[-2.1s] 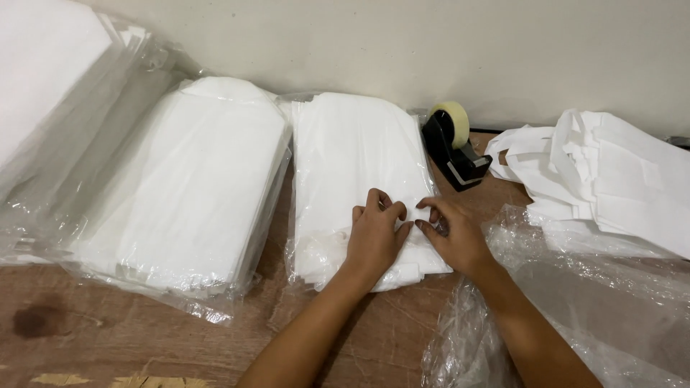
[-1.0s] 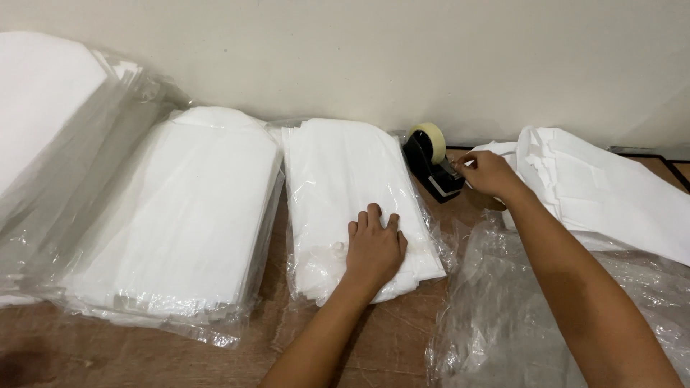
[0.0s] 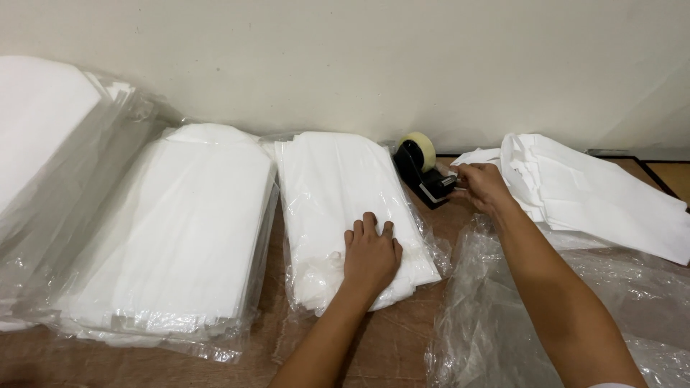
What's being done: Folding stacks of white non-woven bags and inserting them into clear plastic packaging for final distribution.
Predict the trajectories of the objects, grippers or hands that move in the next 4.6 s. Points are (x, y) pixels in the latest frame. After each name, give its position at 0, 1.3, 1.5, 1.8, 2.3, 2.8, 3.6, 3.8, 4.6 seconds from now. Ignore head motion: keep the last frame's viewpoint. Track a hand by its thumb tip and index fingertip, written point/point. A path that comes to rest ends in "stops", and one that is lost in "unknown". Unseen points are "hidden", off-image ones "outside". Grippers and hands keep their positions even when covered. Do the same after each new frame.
plastic-wrapped pack of white bags: (350, 220) (347, 231) (347, 231) (347, 231) (343, 223) (338, 226) (349, 216) (351, 218) (354, 219)
strip of clear tape: (452, 172) (423, 230) (387, 248) (330, 245) (321, 274) (286, 269) (297, 262) (301, 260) hidden
left hand: (392, 242)/(388, 229) (429, 248)/(417, 219) (386, 256)/(384, 230) (329, 262)/(314, 240) (298, 272)/(283, 259) (289, 269)/(277, 264) (299, 273)/(301, 268) (300, 273)/(304, 265) (307, 274)/(307, 260)
right hand: (449, 169)/(455, 176) (433, 248)/(422, 240) (397, 260)/(387, 247) (350, 247)/(341, 239) (329, 266)/(332, 274) (300, 267)/(302, 264) (302, 263)/(289, 220) (308, 257)/(297, 212) (407, 223)/(414, 202)

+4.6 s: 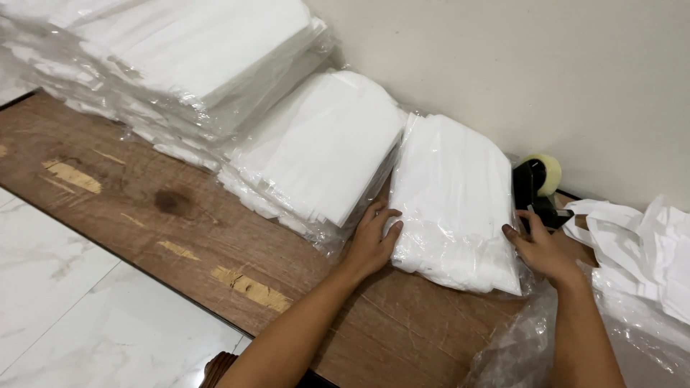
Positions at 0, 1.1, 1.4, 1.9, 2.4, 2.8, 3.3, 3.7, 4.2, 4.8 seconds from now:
plastic-wrapped pack of white bags: (453, 203) (394, 200) (414, 209) (478, 169) (512, 122) (494, 105) (369, 91) (337, 124) (341, 117) (341, 121)
left hand: (398, 224)/(401, 214) (386, 210)/(420, 221) (368, 205)/(408, 207) (348, 200)/(390, 191) (445, 165)/(430, 139) (478, 85)/(445, 57) (303, 88)/(270, 60) (278, 145)/(242, 143) (325, 140)/(311, 110) (316, 146)/(304, 113)
right hand: (508, 224)/(520, 212) (467, 208)/(468, 203) (475, 210)/(462, 211) (549, 195)/(555, 174) (599, 143)/(628, 123) (590, 124)/(616, 106) (402, 117)/(424, 95) (365, 134)/(387, 118) (359, 136)/(379, 119) (319, 80)/(337, 49)

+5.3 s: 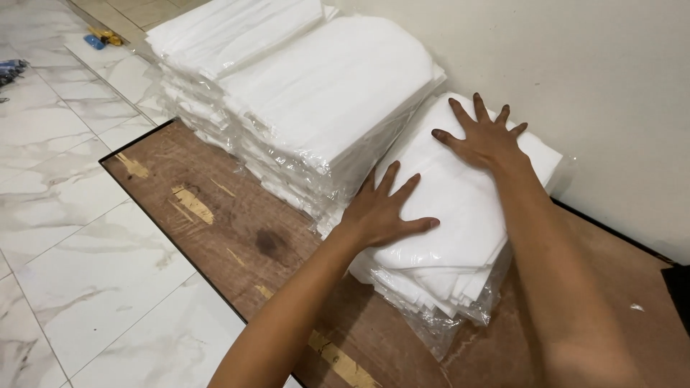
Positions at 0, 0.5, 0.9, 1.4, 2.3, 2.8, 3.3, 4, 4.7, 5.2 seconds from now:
left hand: (440, 222)/(415, 177) (442, 221)/(417, 174) (444, 221)/(419, 172) (446, 224)/(420, 169) (445, 221)/(424, 165) (444, 217)/(421, 164) (444, 215)/(421, 164) (448, 217)/(423, 164) (436, 187)/(424, 190) outside
right hand: (432, 129)/(453, 100) (432, 132)/(451, 104) (431, 136)/(451, 110) (431, 138)/(453, 112) (456, 119)/(460, 107) (453, 119)/(461, 108) (451, 118)/(464, 107) (496, 107)/(493, 106) (642, 334)/(641, 283) outside

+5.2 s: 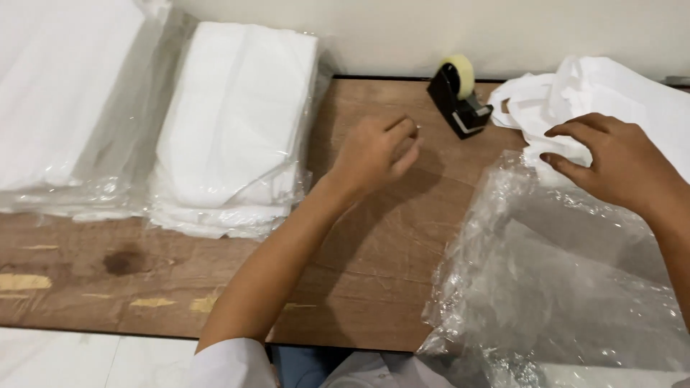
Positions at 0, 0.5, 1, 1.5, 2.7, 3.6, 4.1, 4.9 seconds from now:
stack of white handled bags: (598, 113) (598, 113) (677, 100) (674, 98) (681, 109) (671, 103) (654, 109) (637, 117)
left hand: (419, 140)/(410, 140) (514, 249)/(516, 205) (537, 265)/(542, 229) (566, 245)/(564, 199) (567, 200)/(555, 174) (569, 200)/(553, 182) (560, 189)/(552, 168) (559, 240)/(561, 212)
right hand: (548, 160)/(549, 136) (583, 181)/(603, 124) (608, 156)/(608, 116) (656, 119)/(658, 116) (652, 155)/(673, 134) (593, 181)/(608, 132) (588, 160)/(580, 136) (576, 191)/(556, 142)

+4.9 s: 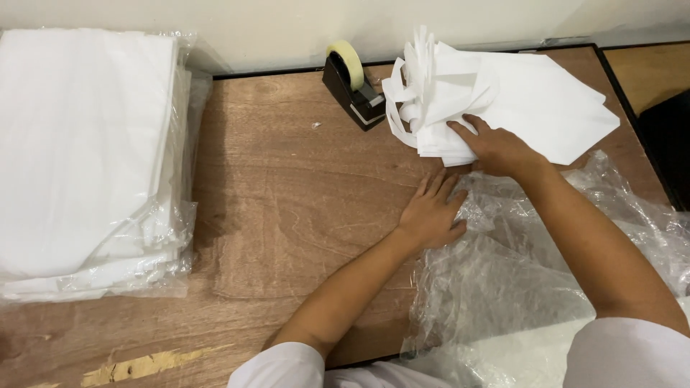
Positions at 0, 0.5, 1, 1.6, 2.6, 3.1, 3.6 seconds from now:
stack of white handled bags: (501, 106) (502, 101) (499, 95) (494, 113) (469, 135) stops
left hand: (464, 222)/(464, 193) (465, 222)/(463, 193) (467, 218)/(462, 187) (453, 191)/(444, 166) (390, 169)/(384, 178) (407, 181)/(391, 136) (368, 171)/(367, 138)
right hand: (474, 171)/(450, 124) (477, 157)/(449, 120) (498, 132)/(477, 104) (470, 175)/(462, 136) (613, 88)/(603, 65) unknown

